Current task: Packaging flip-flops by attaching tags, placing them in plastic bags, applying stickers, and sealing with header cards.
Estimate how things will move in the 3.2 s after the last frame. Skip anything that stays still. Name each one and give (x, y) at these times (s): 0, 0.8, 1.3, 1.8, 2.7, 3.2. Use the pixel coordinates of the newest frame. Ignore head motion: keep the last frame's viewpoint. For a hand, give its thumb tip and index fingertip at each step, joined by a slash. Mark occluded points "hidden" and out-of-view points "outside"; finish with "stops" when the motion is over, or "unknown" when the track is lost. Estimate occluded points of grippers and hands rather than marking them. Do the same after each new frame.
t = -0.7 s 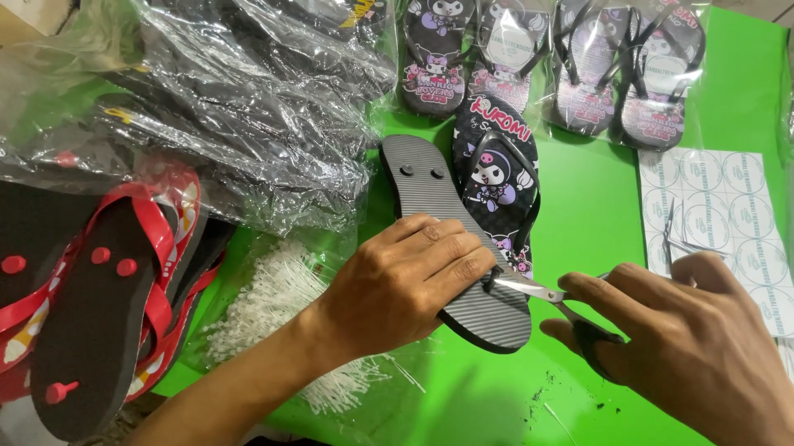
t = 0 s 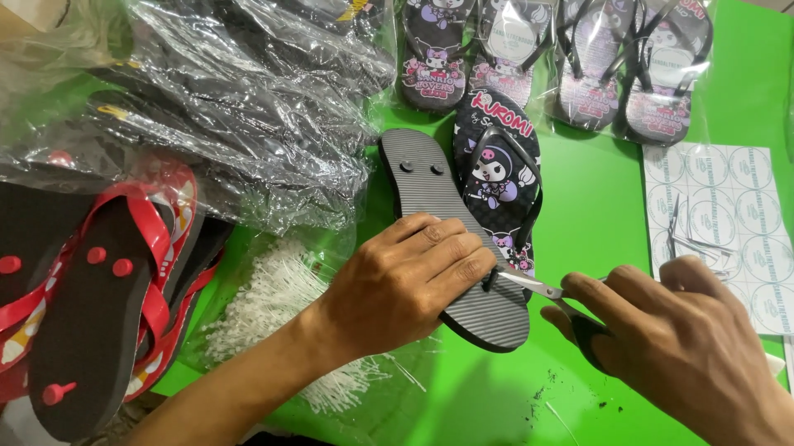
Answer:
black-handled scissors: (558, 299) (555, 285) (561, 299) (563, 297) (560, 318) (555, 321)
right hand: (551, 320)/(570, 294) (561, 283)/(568, 261) (538, 318)/(558, 288) (573, 299)/(577, 271) (541, 351)/(568, 322) (538, 354)/(575, 326)

